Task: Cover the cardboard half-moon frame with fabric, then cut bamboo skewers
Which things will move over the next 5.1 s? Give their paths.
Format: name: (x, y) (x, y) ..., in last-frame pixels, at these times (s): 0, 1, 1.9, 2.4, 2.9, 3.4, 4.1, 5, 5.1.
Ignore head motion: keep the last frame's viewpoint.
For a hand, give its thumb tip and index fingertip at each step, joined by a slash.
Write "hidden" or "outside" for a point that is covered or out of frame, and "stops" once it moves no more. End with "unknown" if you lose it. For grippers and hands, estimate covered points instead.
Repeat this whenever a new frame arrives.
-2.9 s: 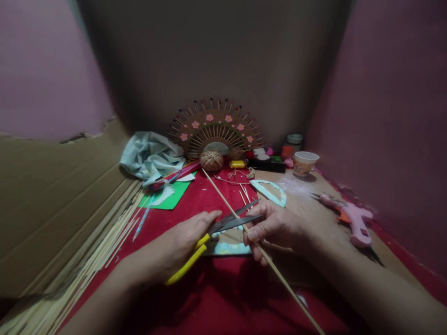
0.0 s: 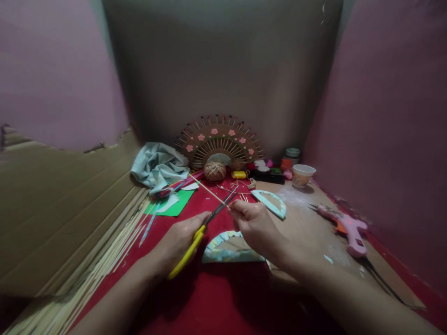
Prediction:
scissors with red and yellow handles: (204, 228) (205, 231) (204, 233) (205, 236) (199, 224) (185, 214) stops
bamboo skewer: (237, 215) (239, 216) (237, 220) (239, 222) (260, 210) (253, 235) (256, 263) (285, 238) (286, 240)
left hand: (200, 234)/(213, 216) (203, 235)/(214, 217) (195, 242)/(210, 227) (205, 240)/(218, 220) (200, 228)/(208, 213) (204, 211)/(205, 191) (217, 223)/(211, 232) unknown
right hand: (233, 213)/(236, 225) (226, 211)/(231, 219) (226, 213)/(230, 218) (234, 218)/(233, 223) (245, 195)/(245, 198) (233, 218)/(229, 222) (229, 217)/(228, 223) (263, 188)/(261, 189) (262, 190)/(260, 190)

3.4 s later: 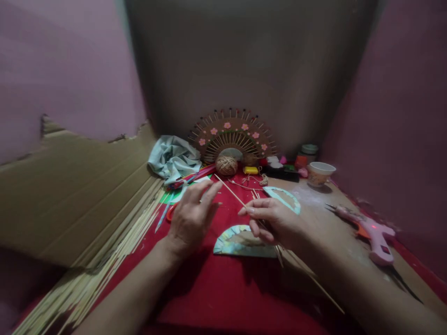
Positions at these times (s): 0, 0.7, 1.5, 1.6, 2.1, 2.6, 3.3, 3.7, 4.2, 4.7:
bamboo skewer: (267, 230) (270, 258) (300, 236) (300, 239) (297, 239) (288, 228) (268, 165) (265, 165) stops
bamboo skewer: hidden hidden hidden hidden hidden (117, 223) (275, 148) (275, 146) (270, 145) (268, 143)
left hand: (217, 203)/(219, 184) (230, 216)/(224, 224) unknown
right hand: (246, 211)/(242, 216) (243, 210)/(242, 216) (278, 184)/(276, 185) (276, 186)/(274, 186) (273, 187)/(271, 189) (277, 184)/(276, 184) (268, 166)/(265, 162) (259, 173)/(257, 168) (255, 178)/(254, 173) (256, 181)/(253, 177)

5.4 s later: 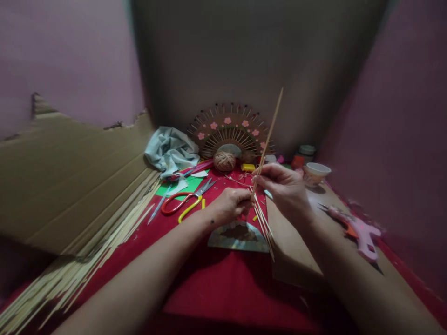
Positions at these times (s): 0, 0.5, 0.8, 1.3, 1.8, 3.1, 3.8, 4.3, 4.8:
scissors with red and yellow handles: (194, 197) (194, 197) (194, 197) (194, 197) (196, 198) (219, 209) stops
bamboo skewer: (263, 160) (263, 161) (264, 157) (273, 156) (274, 243) (284, 253) (287, 260) (288, 264) (268, 217)
bamboo skewer: (267, 142) (266, 147) (268, 142) (279, 136) (264, 213) (270, 222) (270, 228) (271, 230) (262, 211)
left hand: (251, 204)/(252, 210) (251, 204)/(251, 210) (251, 203)/(250, 210) (250, 198)/(249, 200) (196, 207)/(193, 199) (219, 214)/(232, 202) (226, 220)/(239, 210) (215, 227)/(224, 228) unknown
right hand: (254, 178)/(254, 177) (254, 177)/(254, 174) (254, 177)/(254, 175) (265, 166)/(267, 166) (255, 200)/(259, 200) (268, 217)/(264, 217) (267, 224)/(260, 223) (266, 221)/(260, 222) (258, 189)/(261, 189)

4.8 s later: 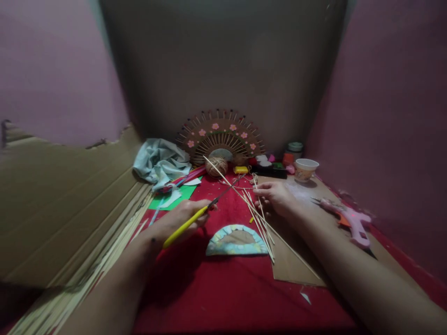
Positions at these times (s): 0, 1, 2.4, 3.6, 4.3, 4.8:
bamboo skewer: (263, 218) (260, 226) stops
right hand: (251, 191)/(254, 191) (241, 201)/(252, 215) (245, 202)/(245, 206) (247, 202)/(245, 206) (248, 202)/(253, 207) (250, 204)/(249, 210)

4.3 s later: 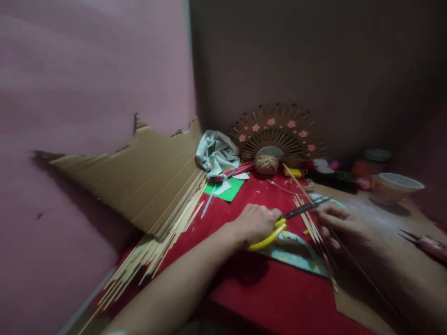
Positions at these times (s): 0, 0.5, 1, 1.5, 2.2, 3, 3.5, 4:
scissors with red and yellow handles: (282, 221) (283, 223) (273, 217) (246, 201) stops
bamboo skewer: (334, 234) (341, 231) (336, 228) (342, 227) (329, 260) (343, 267) (359, 277) (374, 266)
left hand: (285, 227)/(276, 224) (283, 230)/(284, 224) (269, 226)/(272, 224) (248, 205)/(240, 201) (288, 212)/(283, 208) (291, 214)/(283, 215) (290, 226)/(293, 231) (212, 297)/(211, 303)
right hand: (318, 212)/(321, 219) (324, 217)/(317, 221) (317, 211)/(309, 213) (320, 205)/(313, 206) (300, 226)/(294, 229) (308, 231)/(298, 228) (326, 208)/(319, 209) (329, 200)/(322, 198)

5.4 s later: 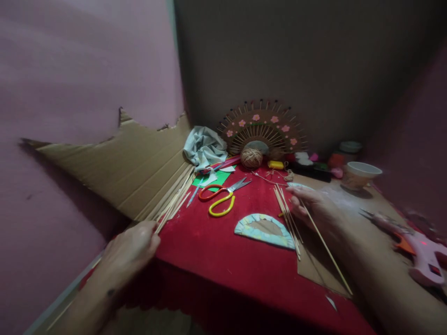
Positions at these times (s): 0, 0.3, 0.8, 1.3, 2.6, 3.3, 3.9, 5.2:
bamboo skewer: (324, 242) (314, 249) (305, 237) (320, 181) (291, 159) (288, 160) (290, 157) (317, 238)
bamboo skewer: (158, 230) (194, 216) (236, 191) (245, 165) (297, 140) (289, 144) (292, 143) (308, 211)
left hand: (154, 234)/(157, 237) (188, 233)/(192, 231) (237, 194)/(238, 198) (242, 172)/(243, 176) (278, 196)/(277, 201) (275, 201)/(276, 204) (275, 199)/(275, 204) unknown
right hand: (291, 191)/(289, 189) (290, 189)/(286, 188) (293, 186)/(289, 185) (325, 166)/(317, 168) (286, 167)/(285, 158) (281, 168)/(281, 167) (285, 162)/(281, 162) (297, 190)/(296, 193)

